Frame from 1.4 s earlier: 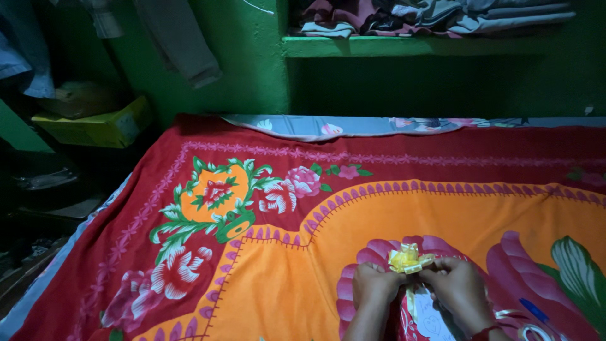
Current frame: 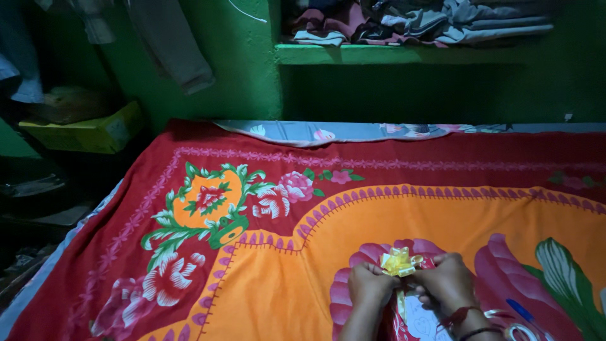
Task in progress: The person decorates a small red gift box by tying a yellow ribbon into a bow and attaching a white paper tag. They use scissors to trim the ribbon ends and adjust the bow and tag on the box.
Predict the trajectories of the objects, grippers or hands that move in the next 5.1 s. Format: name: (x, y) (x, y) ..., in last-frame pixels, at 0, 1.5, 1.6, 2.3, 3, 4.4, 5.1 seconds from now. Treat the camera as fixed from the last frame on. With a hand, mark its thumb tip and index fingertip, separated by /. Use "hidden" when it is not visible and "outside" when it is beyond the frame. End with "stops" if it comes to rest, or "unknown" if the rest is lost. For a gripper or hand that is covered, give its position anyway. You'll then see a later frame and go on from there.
right hand: (410, 275)/(426, 267) (414, 281)/(413, 273) (411, 282)/(412, 273) (404, 292)/(414, 279) (406, 282)/(411, 279) (397, 282)/(397, 277) (404, 282)/(399, 280)

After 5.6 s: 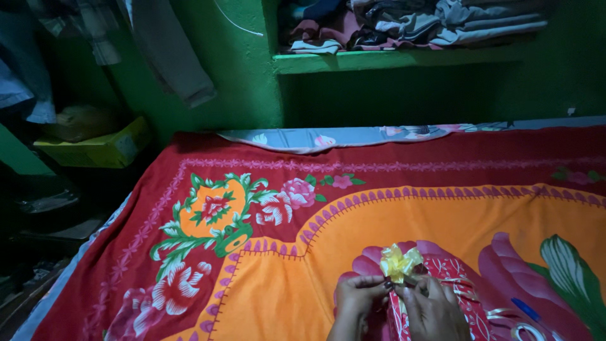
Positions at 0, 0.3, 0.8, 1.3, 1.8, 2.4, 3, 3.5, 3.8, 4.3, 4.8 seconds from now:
red gift box with white tag: (436, 306) (436, 306) (436, 306) (436, 306) (437, 319) (443, 319) (452, 326) (452, 326) (452, 326) (448, 324) (445, 319)
left hand: (387, 284)/(383, 281) (384, 285)/(382, 280) (384, 287)/(382, 281) (382, 288)/(383, 282) (393, 299)/(390, 289) (405, 328)/(393, 301) (421, 321)/outside (400, 322)/(393, 326) (409, 335)/(398, 319) outside/(399, 321) (405, 317)/(401, 304)
right hand: (408, 293)/(397, 284) (415, 291)/(411, 282) (422, 297)/(424, 283) (413, 302)/(415, 284) (469, 315)/(474, 299) (482, 332)/(489, 313) outside outside (491, 337)/(501, 312) (458, 298)/(463, 294) (468, 314)/(474, 310)

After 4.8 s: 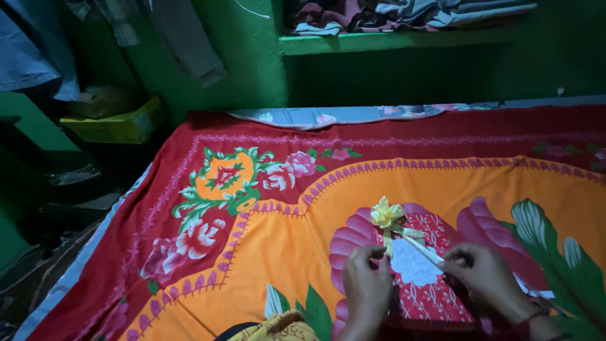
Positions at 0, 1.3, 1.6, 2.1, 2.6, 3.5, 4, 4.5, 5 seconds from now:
left hand: (385, 259)/(382, 250) (422, 281)/(408, 266) (395, 277)/(387, 260) (393, 263)/(391, 249) (394, 272)/(373, 246) (391, 283)/(370, 252) (389, 282)/(369, 251) stops
right hand: (441, 263)/(447, 261) (431, 292)/(437, 286) (455, 275)/(456, 272) (458, 265)/(456, 261) (461, 260)/(461, 256) (440, 264)/(438, 260) (436, 267)/(434, 262) (440, 261)/(435, 259) (445, 262)/(441, 256)

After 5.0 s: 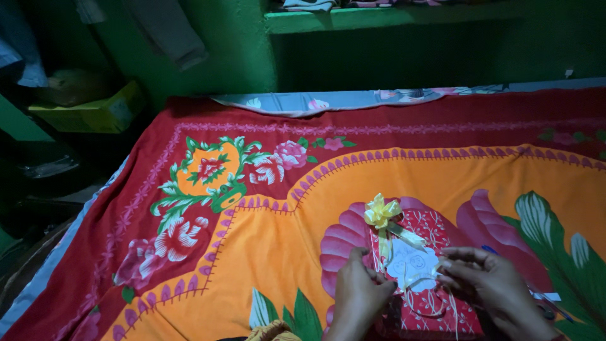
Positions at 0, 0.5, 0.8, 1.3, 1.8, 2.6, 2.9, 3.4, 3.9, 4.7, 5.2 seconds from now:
red gift box with white tag: (421, 270) (421, 270) (421, 270) (421, 270) (425, 269) (431, 277) (435, 262) (437, 262) (439, 265) (434, 267) (432, 284)
yellow ribbon bow: (381, 212) (381, 211) (381, 211) (381, 212) (388, 209) (397, 213) (412, 202) (415, 206) (417, 210) (401, 200) (390, 218)
left hand: (390, 284)/(366, 249) (387, 283)/(368, 253) (384, 282)/(369, 256) (376, 259)/(367, 255) (365, 256)/(379, 258) (394, 300)/(387, 269) (397, 299)/(382, 255) (394, 301)/(382, 255) (396, 302)/(382, 256) (396, 300)/(380, 258) (394, 308)/(392, 282)
right hand: (451, 263)/(447, 256) (459, 267)/(455, 259) (466, 270)/(464, 263) (471, 268)/(475, 267) (474, 284)/(471, 276) (472, 298)/(467, 286) (479, 297)/(480, 277) (480, 299)/(482, 278) (480, 301)/(482, 280) (483, 294)/(479, 277) (475, 297)/(469, 289)

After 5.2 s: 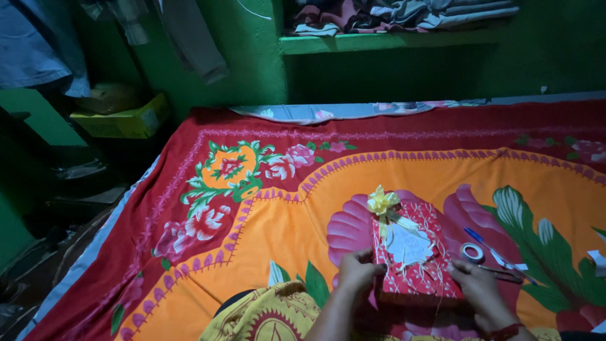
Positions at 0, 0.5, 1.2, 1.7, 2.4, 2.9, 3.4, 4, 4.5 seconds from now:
small metal scissors: (502, 276) (502, 276) (502, 276) (502, 276) (489, 271) (481, 268) (462, 267) (437, 267) (413, 289)
roll of tape: (472, 252) (472, 252) (472, 252) (472, 252) (472, 252) (479, 255) (467, 241) (462, 242) (462, 242)
left hand: (383, 269)/(382, 250) (383, 270)/(383, 251) (393, 253)/(380, 256) (390, 262)/(383, 259) (420, 270)/(425, 268) (417, 272)/(425, 266) (408, 271)/(419, 257) (418, 256)/(420, 247) (403, 235)/(403, 241)
right hand: (451, 268)/(448, 263) (451, 268)/(446, 267) (435, 265)/(447, 265) (439, 269)/(444, 268) (473, 272)/(470, 269) (474, 274)/(480, 257) (482, 262)/(484, 245) (427, 268)/(418, 254) (416, 287)/(404, 265)

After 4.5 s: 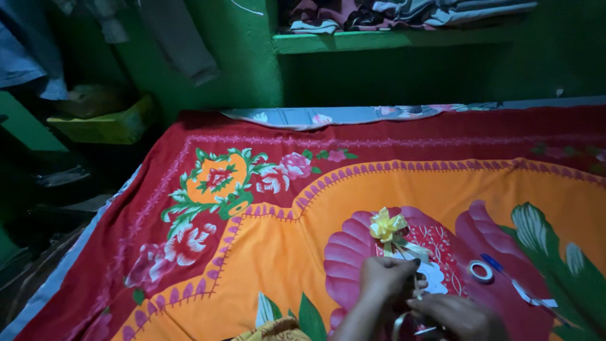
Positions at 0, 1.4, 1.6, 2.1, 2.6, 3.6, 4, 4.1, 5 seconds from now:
small metal scissors: (426, 331) (399, 237) (400, 238) (403, 236) (404, 237) (404, 240) (409, 251) (414, 255) (492, 339)
left hand: (414, 264)/(413, 270) (399, 252)/(401, 259) (398, 247)/(400, 257) (396, 250)/(393, 233) (396, 246)/(394, 235) (399, 250)/(396, 244) stops
right hand: (430, 329)/(416, 302) (402, 247)/(409, 237) (403, 247)/(410, 237) (399, 241)/(408, 241) (400, 243)/(411, 243) (398, 250)/(402, 239) (405, 258)/(412, 260) (409, 263)/(415, 265) (469, 330)/(478, 339)

